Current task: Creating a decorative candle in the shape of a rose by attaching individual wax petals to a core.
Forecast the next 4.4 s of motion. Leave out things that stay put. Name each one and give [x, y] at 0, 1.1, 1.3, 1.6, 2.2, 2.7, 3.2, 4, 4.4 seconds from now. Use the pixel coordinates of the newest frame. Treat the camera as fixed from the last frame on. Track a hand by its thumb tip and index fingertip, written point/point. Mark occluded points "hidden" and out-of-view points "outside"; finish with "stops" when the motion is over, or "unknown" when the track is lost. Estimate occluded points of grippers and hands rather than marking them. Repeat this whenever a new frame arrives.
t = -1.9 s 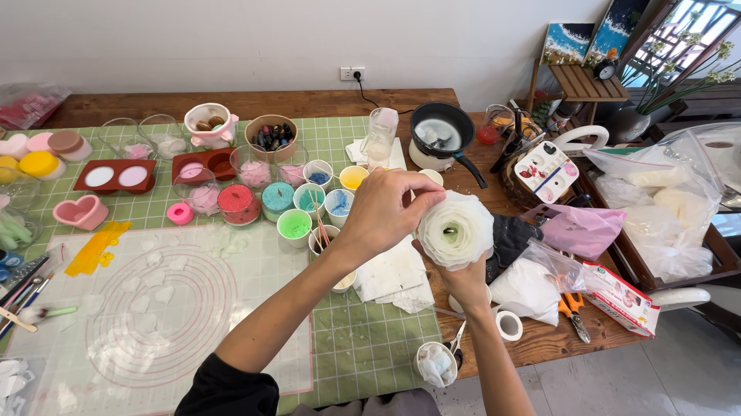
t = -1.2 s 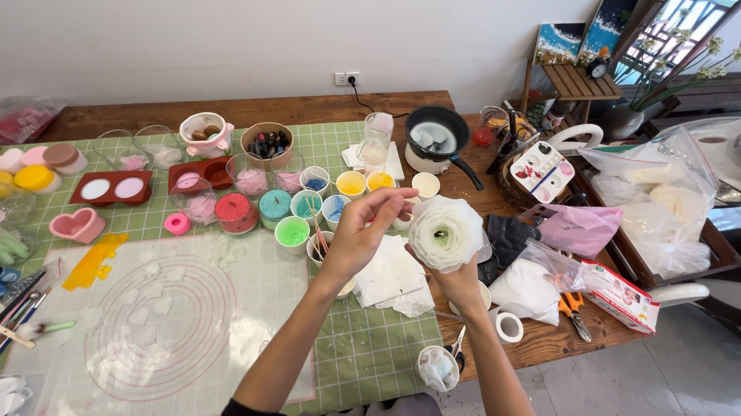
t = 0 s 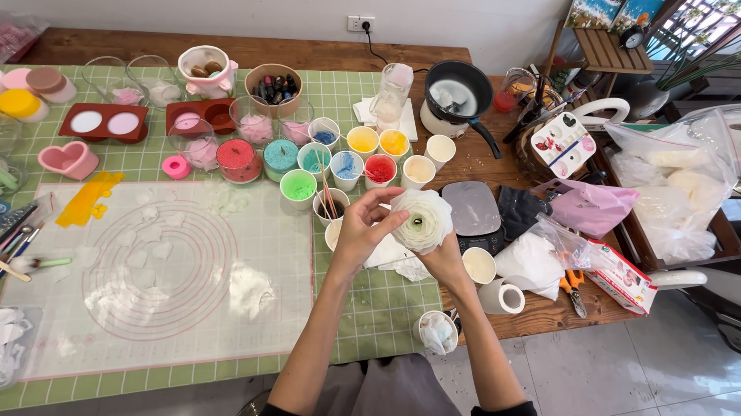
white wax rose on green stem: [420, 221] [426, 217] [425, 217] [429, 215] [446, 208] [448, 213] [441, 216] stops
left hand: [406, 218]/[402, 191] [396, 201]/[403, 192] [383, 193]/[401, 190] [379, 191]/[402, 191] [378, 199]/[402, 179] [397, 193]/[404, 182] [416, 191]/[426, 177] [418, 187]/[422, 179] [418, 188]/[418, 182]
right hand: [399, 235]/[409, 205] [402, 233]/[413, 205] [401, 231]/[408, 204] [402, 231]/[416, 201] [408, 223]/[421, 200] [413, 229]/[426, 202] [409, 232]/[421, 208] stops

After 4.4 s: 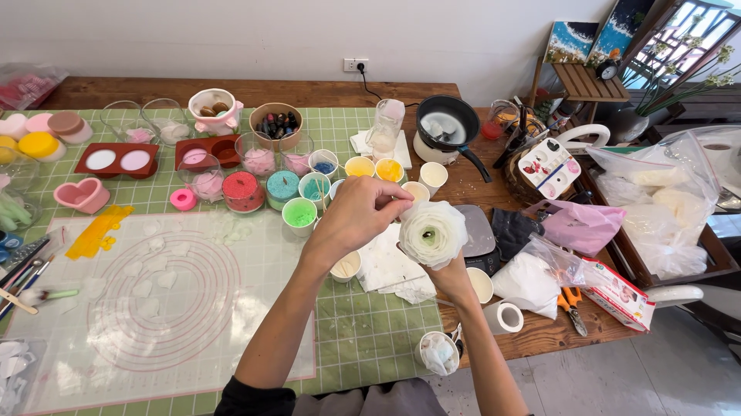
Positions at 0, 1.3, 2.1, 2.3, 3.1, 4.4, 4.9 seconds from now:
white wax rose on green stem: [432, 233] [448, 203] [467, 200] [511, 198] [575, 189] [516, 160] [495, 176]
thin white wax petal: hidden hidden [431, 188] [427, 151] hidden hidden hidden
left hand: [407, 203]/[407, 198] [416, 225]/[418, 207] [418, 183]/[422, 177] [418, 149]/[423, 136] [425, 137]/[427, 139] [508, 167]/[506, 159] [482, 183]/[485, 174]
right hand: [404, 250]/[416, 225] [415, 216]/[423, 199] [456, 225]/[444, 203] [500, 223]/[489, 200] [553, 209]/[555, 182] [501, 191]/[488, 163] [477, 196]/[458, 190]

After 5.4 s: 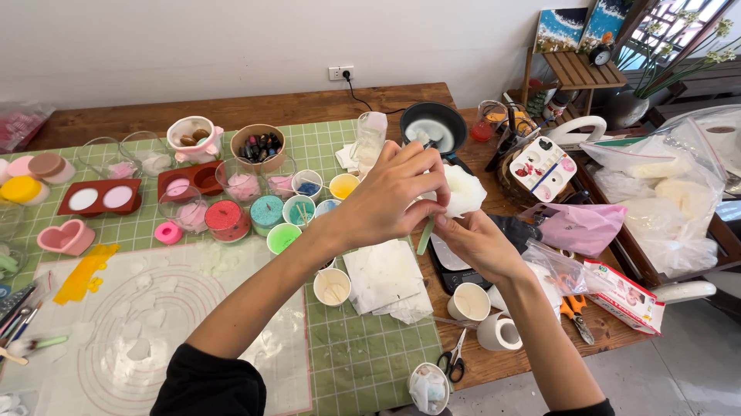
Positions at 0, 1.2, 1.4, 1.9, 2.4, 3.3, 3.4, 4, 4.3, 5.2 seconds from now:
white wax rose on green stem: [460, 192] [453, 197] [454, 196] [457, 198] [443, 190] [417, 216] [414, 217] [416, 225] [429, 224] [420, 227]
left hand: [436, 212]/[437, 204] [438, 233]/[438, 216] [444, 245]/[446, 211] [445, 240]/[444, 221] [410, 230]/[400, 201] [368, 240]/[376, 216] [371, 244]/[381, 226] [376, 249]/[386, 232] [364, 250]/[376, 221] [371, 246]/[383, 231]
right hand: [439, 217]/[428, 199] [433, 227]/[430, 194] [432, 231]/[433, 195] [433, 242]/[432, 205] [415, 232]/[416, 203] [387, 237]/[388, 218] [386, 241]/[391, 220] [386, 248]/[387, 238] [394, 242]/[400, 222] [394, 241]/[399, 226]

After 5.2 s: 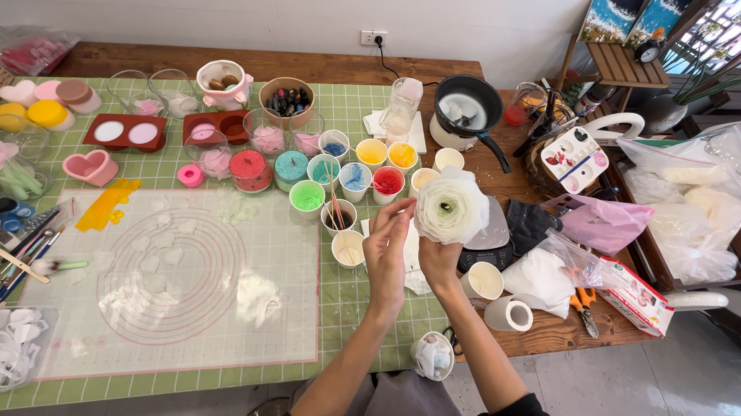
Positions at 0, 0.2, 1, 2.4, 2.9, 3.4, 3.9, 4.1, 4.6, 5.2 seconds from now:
white wax rose on green stem: [450, 206] [445, 212] [436, 212] [439, 211] [435, 187] [443, 189] [450, 192] [451, 191] [457, 199] [462, 205]
left hand: [404, 217]/[417, 203] [393, 194]/[406, 178] [394, 182]/[415, 183] [426, 244]/[414, 185] [422, 220]/[402, 166] [427, 223]/[406, 168] [425, 225]/[405, 183] [427, 218]/[422, 201] [428, 219]/[423, 208] [429, 231]/[419, 211]
right hand: [422, 217]/[428, 202] [414, 220]/[425, 203] [410, 221]/[418, 202] [417, 226]/[425, 201] [417, 214]/[414, 191] [417, 216]/[414, 192] [418, 217]/[417, 195] [424, 217]/[424, 199] [429, 218]/[430, 197] [437, 218]/[436, 198]

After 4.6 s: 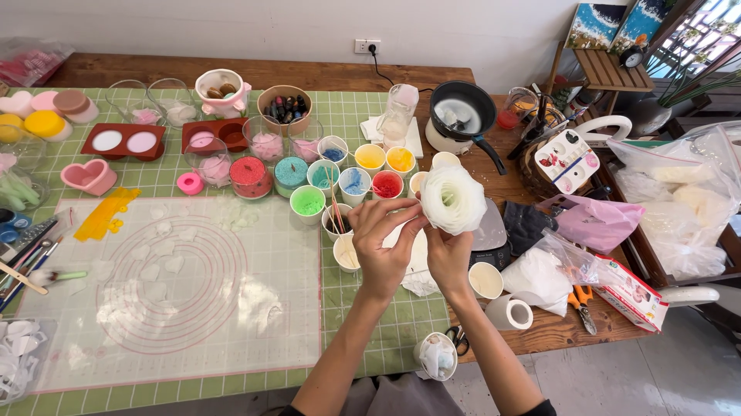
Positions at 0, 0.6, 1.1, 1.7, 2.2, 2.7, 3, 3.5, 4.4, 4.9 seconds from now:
white wax rose on green stem: [452, 199] [457, 205] [441, 206] [410, 221] [389, 228] [388, 233] [393, 229] [433, 223] [396, 213] [398, 213]
left hand: [425, 218]/[419, 208] [426, 230]/[416, 211] [415, 229]/[407, 208] [386, 224]/[392, 203] [372, 230]/[382, 204] [373, 236]/[379, 209] [387, 231]/[386, 208] [414, 210]/[404, 193] [181, 280]/[179, 278] [188, 244]/[185, 238]
right hand: [425, 218]/[425, 198] [433, 218]/[431, 198] [431, 220]/[433, 203] [412, 229]/[431, 199] [414, 235]/[409, 203] [414, 239]/[405, 213] [409, 242]/[412, 195] [404, 239]/[414, 204] [372, 241]/[372, 219] [370, 237]/[372, 212]

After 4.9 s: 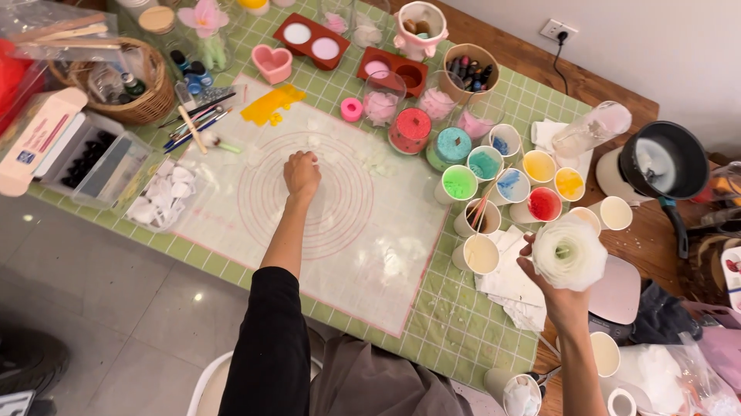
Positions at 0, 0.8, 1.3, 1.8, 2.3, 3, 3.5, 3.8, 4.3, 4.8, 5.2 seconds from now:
white wax rose on green stem: [568, 254] [567, 264] [670, 291] [723, 327] outside outside [735, 326] [713, 320] [706, 318] [694, 308] [689, 307]
thin white wax petal: hidden [350, 139] [628, 131] hidden hidden [731, 200] outside outside outside outside outside
left hand: [314, 168]/[314, 161] [346, 137]/[350, 137] [621, 127]/[621, 123] [619, 160]/[619, 159] [614, 152]/[616, 154] [721, 189]/[719, 188] outside outside outside [731, 276]/[725, 273] [730, 274]/[724, 272]
right hand: [521, 262]/[537, 238] [525, 269]/[548, 245] [632, 291]/[673, 274] [688, 320]/[722, 306] [700, 317]/[736, 303] [719, 301]/outside [671, 312]/[734, 287] [658, 312]/[711, 297] [656, 306]/[702, 290] [639, 303]/[676, 282] [633, 302]/[666, 281]

